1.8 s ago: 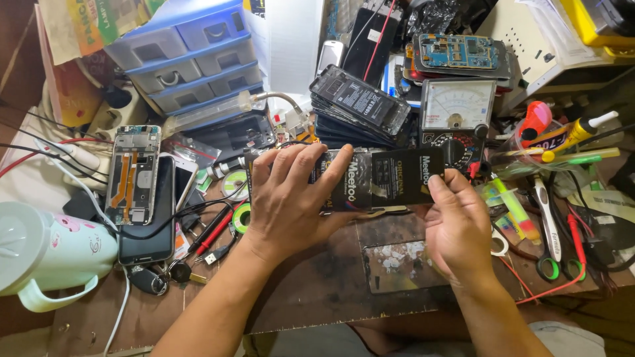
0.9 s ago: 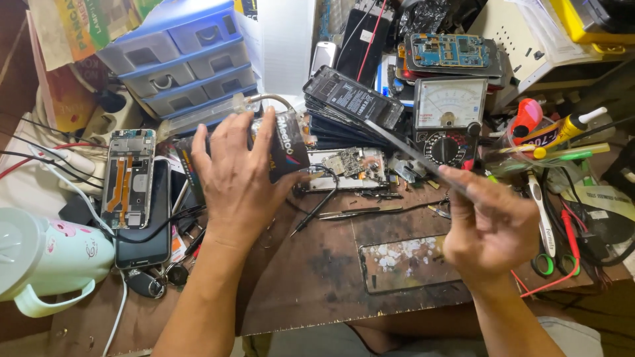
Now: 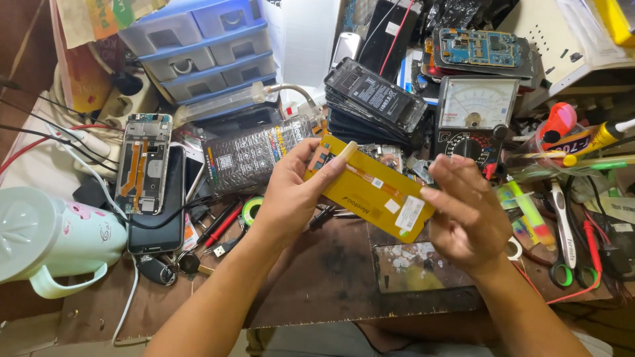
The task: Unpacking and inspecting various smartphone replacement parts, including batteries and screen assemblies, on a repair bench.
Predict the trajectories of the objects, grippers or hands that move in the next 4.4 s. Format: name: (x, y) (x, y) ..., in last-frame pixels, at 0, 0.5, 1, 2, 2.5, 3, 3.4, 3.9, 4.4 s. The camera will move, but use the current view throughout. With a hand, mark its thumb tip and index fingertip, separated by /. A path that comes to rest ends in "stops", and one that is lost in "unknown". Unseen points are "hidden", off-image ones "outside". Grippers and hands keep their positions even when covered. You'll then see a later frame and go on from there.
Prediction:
yellow-backed screen with barcode sticker: (371, 188) (369, 164) (405, 173) (393, 184) stops
left hand: (342, 158)/(342, 153) (333, 158)/(326, 146) (358, 178)/(357, 176) (383, 206)/(381, 182) (385, 209)/(382, 183) stops
right hand: (430, 194)/(431, 191) (426, 181)/(447, 146) (440, 154)/(456, 125) (427, 168)/(426, 133) (426, 170)/(426, 134) (422, 169)/(423, 133) (421, 169)/(422, 133) stops

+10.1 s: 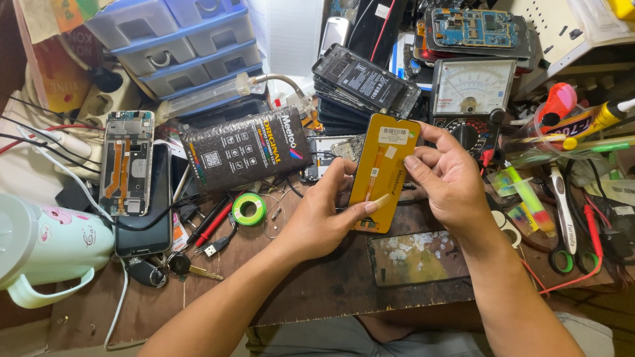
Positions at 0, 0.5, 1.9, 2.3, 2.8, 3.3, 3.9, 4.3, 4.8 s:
left hand: (378, 202)/(367, 173) (378, 203)/(368, 173) (379, 203)/(370, 175) (381, 203)/(372, 175) (376, 199)/(369, 175) (377, 198)/(370, 177) (379, 200)/(371, 175) (380, 201)/(370, 180) (376, 189)/(367, 172)
right hand: (406, 161)/(407, 124) (405, 161)/(407, 124) (405, 161)/(407, 124) (406, 159)/(407, 123) (407, 160)/(409, 123) (405, 162)/(408, 122) (400, 166)/(407, 122) (403, 165)/(407, 124) (396, 169)/(401, 128)

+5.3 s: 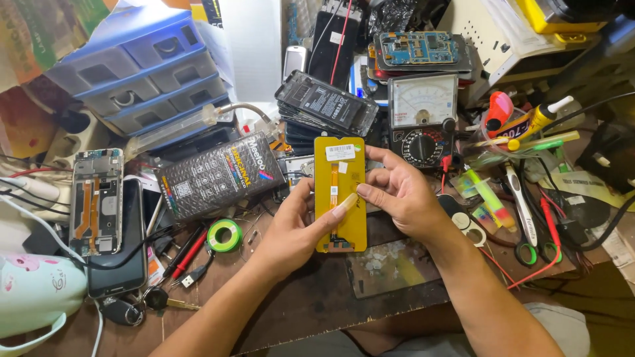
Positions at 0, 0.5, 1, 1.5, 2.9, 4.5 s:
yellow-backed screen with barcode sticker: (340, 194) (267, 152) (248, 147) (284, 162) (265, 154) (258, 149)
black phone chassis with black battery: (327, 103) (327, 103) (327, 103) (322, 104) (336, 69) (400, 34)
left hand: (348, 208)/(338, 188) (279, 161)/(268, 153) (258, 152)/(250, 153) (291, 169)/(284, 168) (272, 161)/(265, 164) (268, 158)/(260, 162)
right hand: (357, 188)/(355, 148) (422, 139)/(420, 118) (388, 142)/(390, 122) (328, 132)/(330, 80) (346, 103)/(352, 43) (370, 75)/(376, 25)

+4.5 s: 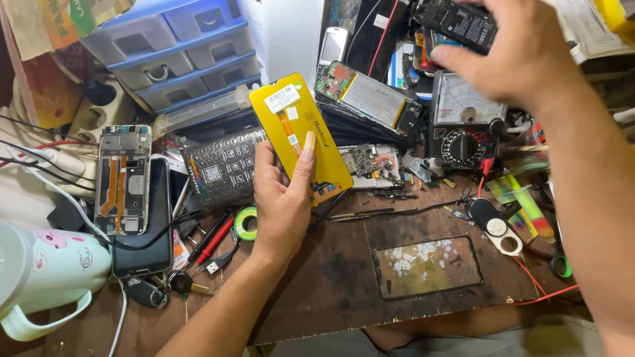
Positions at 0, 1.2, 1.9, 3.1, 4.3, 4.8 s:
yellow-backed screen with barcode sticker: (301, 139) (276, 132) (279, 134) (282, 133) (355, 172) (349, 170)
black phone chassis with black battery: (466, 22) (475, 39) stops
open phone with silver battery and green board: (369, 97) (387, 92) (409, 275) (399, 273) stops
mirror-backed screen with orange flex cable: hidden (362, 107) (362, 107) (363, 108) (418, 197) (398, 186)
left hand: (311, 149)/(300, 152) (287, 140)/(276, 141) (291, 143)/(278, 143) (284, 144)/(281, 136) (348, 187)/(351, 163) (371, 212)/(350, 165)
right hand: (425, 65)/(439, 10) (397, 137)/(405, 68) (420, 306)/(415, 249) (375, 134)/(378, 112) (469, 170)/(452, 168) (438, 168)/(446, 131)

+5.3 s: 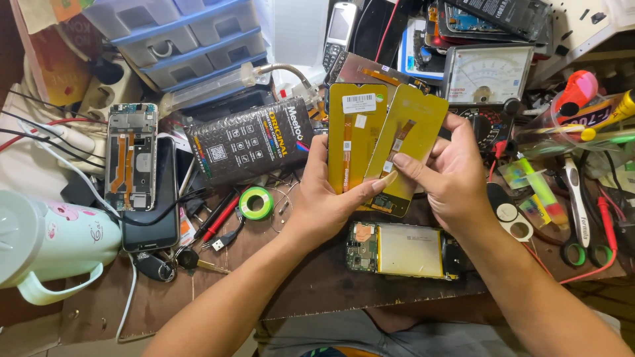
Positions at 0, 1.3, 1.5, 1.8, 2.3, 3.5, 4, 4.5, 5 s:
left hand: (385, 182)/(353, 146) (370, 169)/(364, 144) stops

